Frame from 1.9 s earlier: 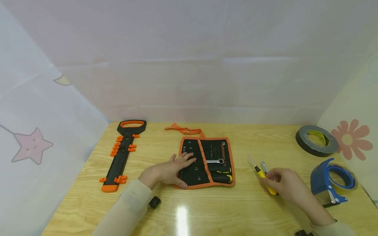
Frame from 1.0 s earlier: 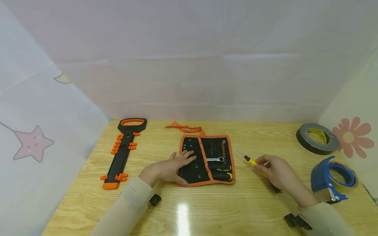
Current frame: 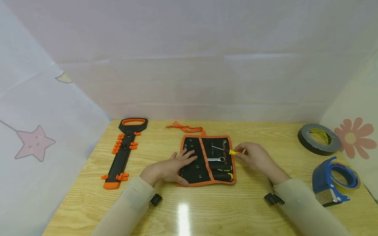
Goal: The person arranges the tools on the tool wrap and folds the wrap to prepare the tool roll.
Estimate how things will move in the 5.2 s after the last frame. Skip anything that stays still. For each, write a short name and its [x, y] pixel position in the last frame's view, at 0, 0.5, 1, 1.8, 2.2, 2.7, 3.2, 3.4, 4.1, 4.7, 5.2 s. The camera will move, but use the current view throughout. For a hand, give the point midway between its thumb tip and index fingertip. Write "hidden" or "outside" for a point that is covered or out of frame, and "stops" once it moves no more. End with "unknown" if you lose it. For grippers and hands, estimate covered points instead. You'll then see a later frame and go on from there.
yellow-handled screwdriver: [233, 153] [227, 153] [223, 152] [215, 152] [214, 151] stops
right hand: [229, 154] [224, 153] [220, 153] [213, 152] [212, 150] [210, 152] [208, 153] [209, 152] [226, 152] [251, 163] [263, 173]

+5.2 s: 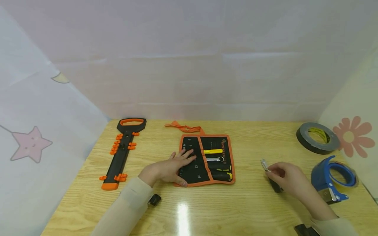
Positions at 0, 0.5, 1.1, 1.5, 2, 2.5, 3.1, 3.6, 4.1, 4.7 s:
black-handled screwdriver: [272, 180] [270, 178] [270, 177] [267, 171] [255, 163] [239, 151] [227, 145] [218, 145] [212, 146] [208, 146]
right hand: [262, 172] [266, 181] [266, 182] [264, 175] [251, 165] [235, 154] [223, 148] [215, 145] [210, 144] [206, 145]

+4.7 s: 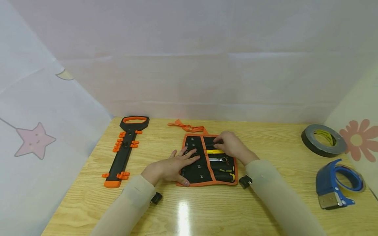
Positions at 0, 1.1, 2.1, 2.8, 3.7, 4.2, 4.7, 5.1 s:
small silver wrench: [280, 182] [280, 182] [280, 182] [275, 176] [275, 177] [269, 169] [262, 163] [256, 157]
right hand: [209, 145] [209, 144] [252, 158] [271, 175] [271, 180] [264, 172] [259, 165] [253, 158]

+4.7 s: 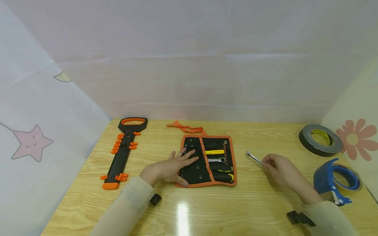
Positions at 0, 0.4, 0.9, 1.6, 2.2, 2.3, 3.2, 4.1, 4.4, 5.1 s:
small silver wrench: [260, 163] [254, 156] [241, 147] [226, 142] [219, 142] [218, 142] [215, 139] [214, 140] [210, 139] [206, 140]
right hand: [258, 165] [251, 158] [237, 148] [222, 142] [214, 141] [214, 141] [209, 140] [213, 141] [208, 140] [203, 141]

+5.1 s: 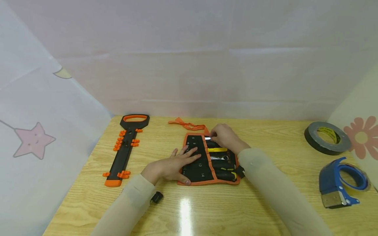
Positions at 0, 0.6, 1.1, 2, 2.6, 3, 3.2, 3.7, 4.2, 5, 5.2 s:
black and orange tool wrap: [210, 159] [210, 159] [210, 159] [210, 159] [210, 157] [210, 154] [210, 153] [210, 152] [209, 152] stops
right hand: [205, 139] [207, 137] [225, 145] [228, 178] [226, 176] [227, 167] [225, 166] [223, 164] [223, 158] [223, 155] [222, 155]

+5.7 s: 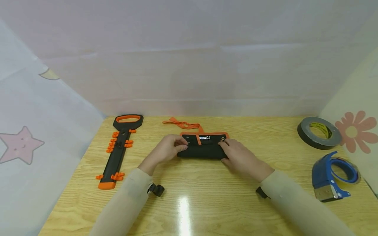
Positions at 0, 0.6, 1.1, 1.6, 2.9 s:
black and orange tool wrap: [204, 147] [202, 143] [203, 141] [204, 141] [205, 135]
left hand: [183, 147] [181, 143] [180, 139] [180, 136] [184, 136]
right hand: [215, 152] [215, 143] [216, 139] [216, 138] [216, 130]

